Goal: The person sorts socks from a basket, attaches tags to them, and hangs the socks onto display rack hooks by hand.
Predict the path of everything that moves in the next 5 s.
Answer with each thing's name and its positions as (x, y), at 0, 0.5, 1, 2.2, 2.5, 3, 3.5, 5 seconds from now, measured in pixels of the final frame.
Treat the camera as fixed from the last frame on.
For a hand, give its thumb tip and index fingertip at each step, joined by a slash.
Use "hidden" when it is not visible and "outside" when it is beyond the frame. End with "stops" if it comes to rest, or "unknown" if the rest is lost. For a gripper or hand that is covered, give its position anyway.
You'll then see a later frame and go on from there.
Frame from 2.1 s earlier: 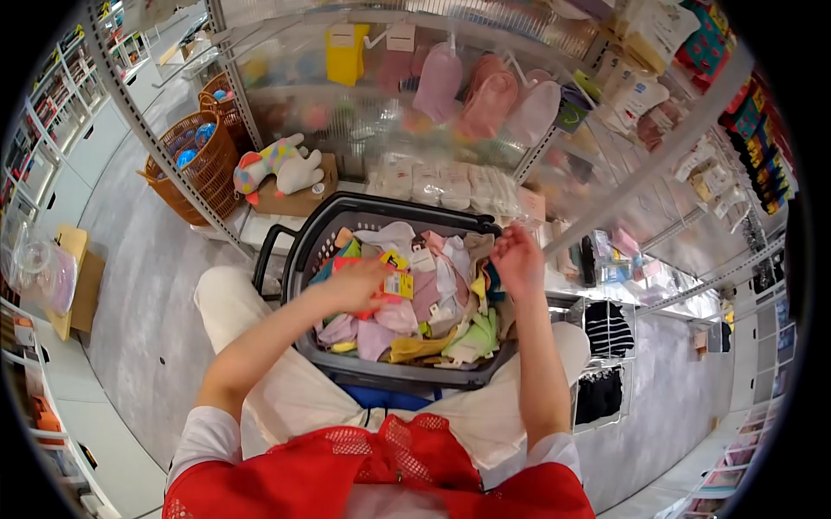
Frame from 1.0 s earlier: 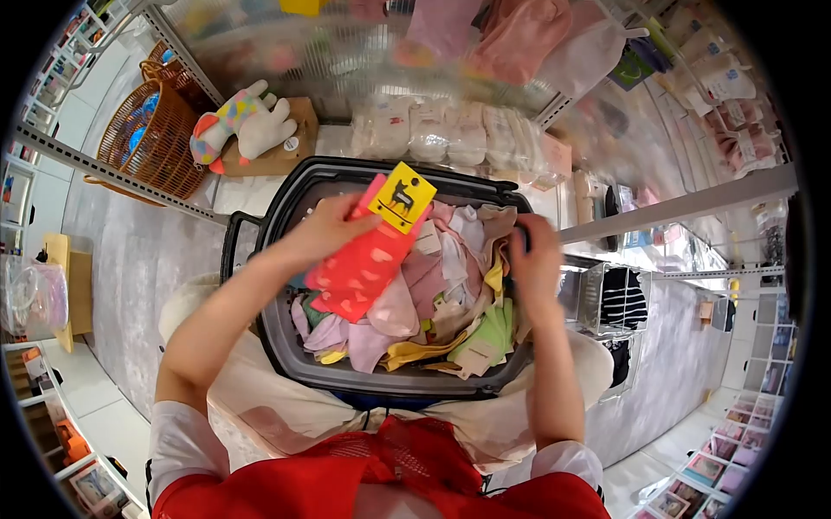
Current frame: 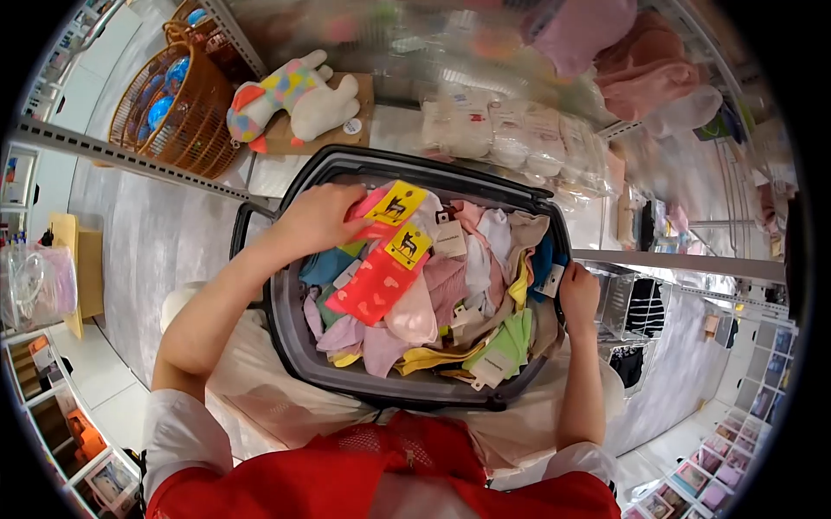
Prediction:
red heart-patterned socks with yellow tag: (374, 214) (371, 219) (415, 233) (279, 80) (296, 67) outside outside outside
red heart-patterned socks with yellow tag: (382, 278) (382, 278) (382, 278) (382, 278) (382, 278) (382, 278) (382, 278) (480, 258)
left hand: (367, 221)/(356, 203) (355, 193)/(369, 187) (385, 325)/(420, 287) unknown
right hand: (572, 261)/(569, 274) (572, 263)/(568, 269) (514, 346)/(502, 276) (174, 48)/(216, 15) (221, 50)/(261, 11) (503, 252)/(520, 205) (516, 271)/(523, 239) (495, 308)/(492, 286)

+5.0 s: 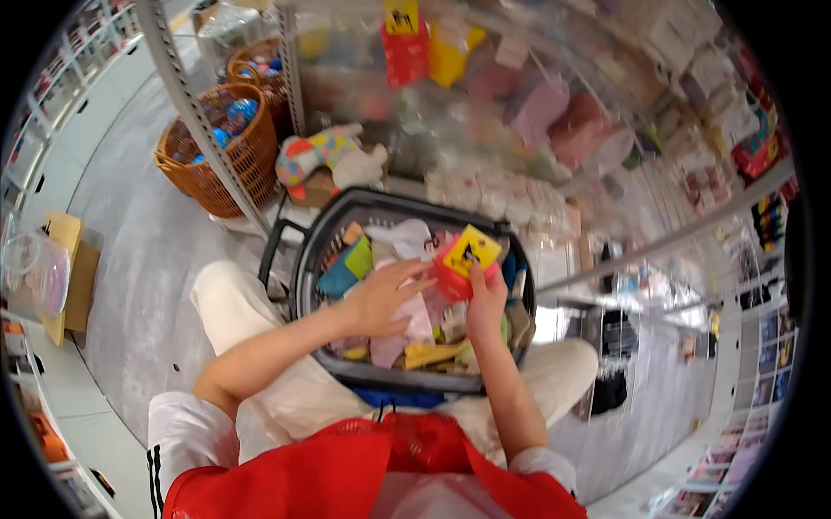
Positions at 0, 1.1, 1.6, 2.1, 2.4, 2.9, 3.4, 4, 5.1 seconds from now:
red heart-patterned socks with yellow tag: (462, 266) (373, 131) (379, 79) (388, 43) (389, 64) stops
pale pink ankle socks: (413, 315) (413, 315) (413, 315) (413, 315) (413, 315) (413, 315) (404, 299) (420, 282) (467, 267)
left hand: (406, 317)/(433, 282) (340, 65)/(337, 45) (354, 102)/(350, 88) (345, 108)/(351, 98) (344, 107)/(350, 98) (392, 210)/(398, 200) (387, 326)/(403, 308) (431, 260)/(441, 255) (442, 255)/(444, 254)
right hand: (475, 265)/(472, 255) (378, 60)/(382, 22) (389, 36)/(401, 9) (395, 27)/(408, 3) (403, 60)/(432, 29) (512, 219)/(539, 171) (462, 327)/(466, 308) (452, 263)/(445, 250) (548, 243)/(541, 239)

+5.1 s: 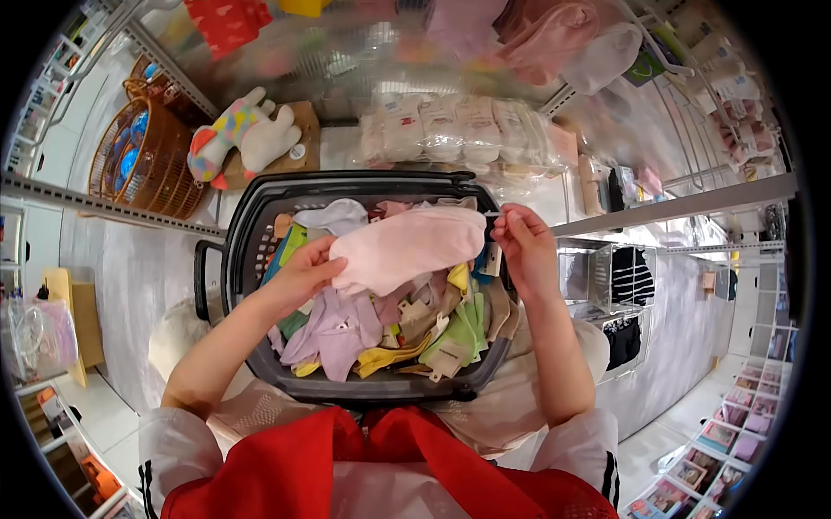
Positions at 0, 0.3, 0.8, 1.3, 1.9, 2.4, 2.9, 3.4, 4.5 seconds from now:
pale pink ankle socks: (408, 247) (423, 259) (397, 284) (379, 277) (377, 297) (370, 299) (366, 301) (390, 282) (408, 265)
left hand: (345, 259)/(355, 251) (365, 259)/(374, 244) (394, 323)/(400, 278) (373, 264)/(380, 260) (379, 278)/(381, 288) (371, 273)/(371, 281) (369, 278)/(365, 258) (380, 286)/(375, 270) (376, 285)/(375, 281)
right hand: (513, 213)/(502, 207) (509, 220)/(499, 228) (380, 253)/(382, 251) (385, 245)/(376, 246) (382, 263)/(380, 260) (373, 279)/(379, 273) (372, 280)/(379, 276) (419, 223)/(425, 223) (477, 197)/(466, 198)

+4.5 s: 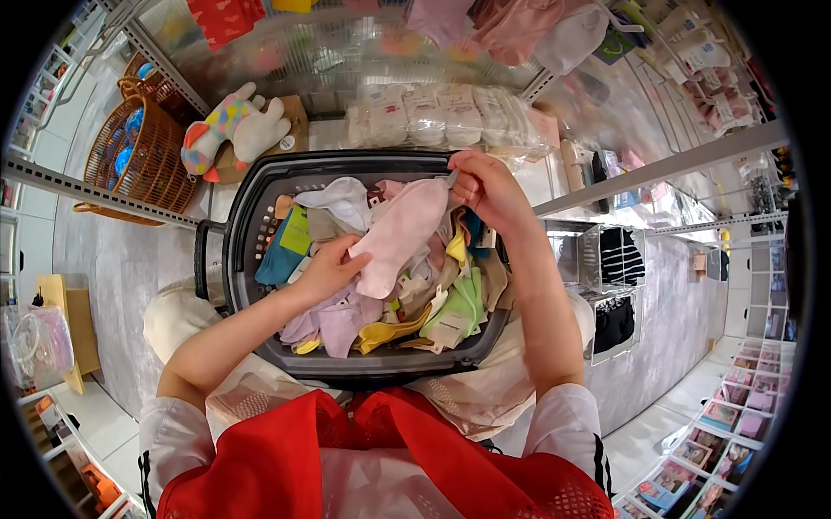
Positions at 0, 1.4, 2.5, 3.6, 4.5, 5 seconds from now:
pale pink ankle socks: (399, 234) (393, 217) (597, 67) (586, 60) stops
mauve textured socks with white tag: (407, 258) (407, 258) (407, 258) (407, 258) (367, 233) (370, 235)
left hand: (369, 258)/(368, 255) (353, 236)/(363, 237) (352, 235)/(364, 243) (362, 249)/(366, 247) (361, 275)/(364, 241) (362, 245)/(366, 238)
right hand: (461, 163)/(450, 165) (468, 146)/(457, 149) (646, 23)/(640, 17) (582, 135)/(591, 122) (385, 234)/(387, 210) (371, 289)/(355, 281)

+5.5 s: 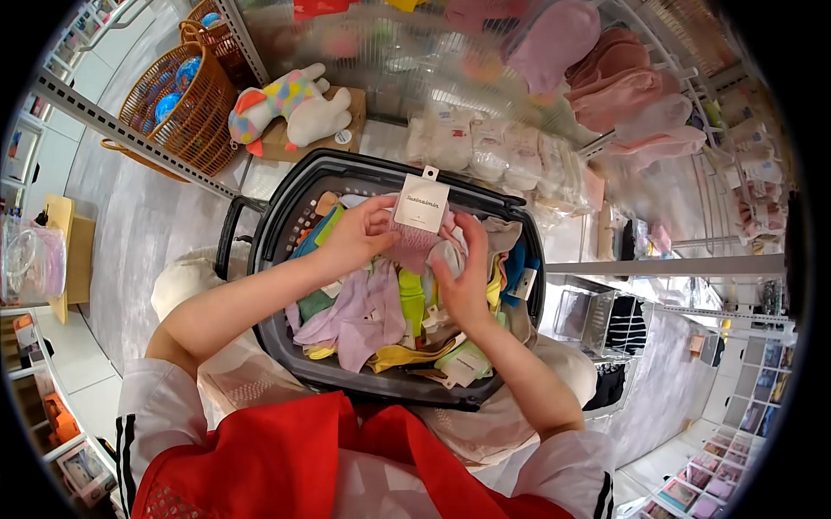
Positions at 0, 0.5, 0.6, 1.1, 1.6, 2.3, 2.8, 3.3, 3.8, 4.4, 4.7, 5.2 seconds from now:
mauve textured socks with white tag: (417, 231) (436, 243) (441, 239) (481, 237) (508, 122) (525, 177) (523, 147) (540, 150) (500, 75) (480, 14) stops
left hand: (398, 238)/(404, 203) (404, 275)/(413, 252) (404, 270)/(412, 254) (413, 270)/(413, 250) (396, 252)/(398, 247) (401, 265)/(405, 260) (403, 265)/(407, 260) (403, 270)/(408, 263) (406, 275)/(410, 269) (401, 264)/(406, 253) (384, 248)/(392, 230) (365, 304)/(380, 281)
right hand: (441, 249)/(460, 219) (462, 228)/(454, 220) (471, 224)/(462, 216) (516, 212)/(509, 194) (581, 60)/(543, 57) (594, 68)/(552, 61) (611, 57)/(565, 57) (626, 52)/(575, 39) (539, 28)/(520, 47) (485, 20)/(492, 22) (520, 202)/(523, 191) (446, 285)/(443, 272)

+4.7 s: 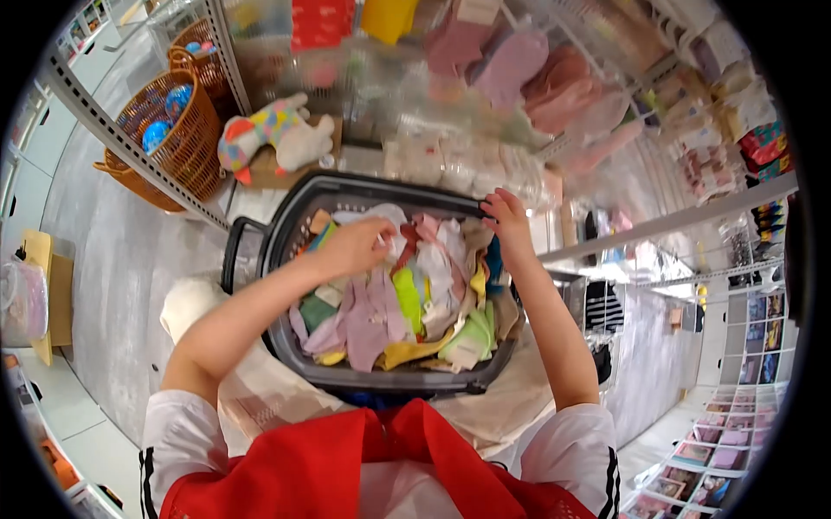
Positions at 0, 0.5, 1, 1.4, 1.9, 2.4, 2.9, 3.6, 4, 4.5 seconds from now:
red striped socks with green tag: (408, 244) (408, 244) (408, 244) (408, 244) (416, 241) (395, 240) (407, 233) (409, 229) (412, 247) (424, 248)
lime green socks: (408, 298) (408, 298) (400, 293) (399, 342) (414, 313) stops
left hand: (385, 249)/(390, 233) (367, 309)/(378, 286) (354, 318)/(354, 315) (363, 304)/(375, 288) (399, 262)/(410, 241) (374, 229)/(358, 197) (381, 233)/(363, 191) (398, 230)/(404, 232) (401, 237)/(408, 247) (394, 280)/(413, 267)
right hand: (495, 197)/(495, 190) (439, 281)/(433, 270) (410, 305)/(402, 286) (400, 350)/(392, 342) (424, 313)/(427, 300) (442, 292)/(446, 265) (440, 238)/(417, 235) (470, 216)/(449, 223) (439, 232)/(421, 235) (444, 231)/(431, 227)

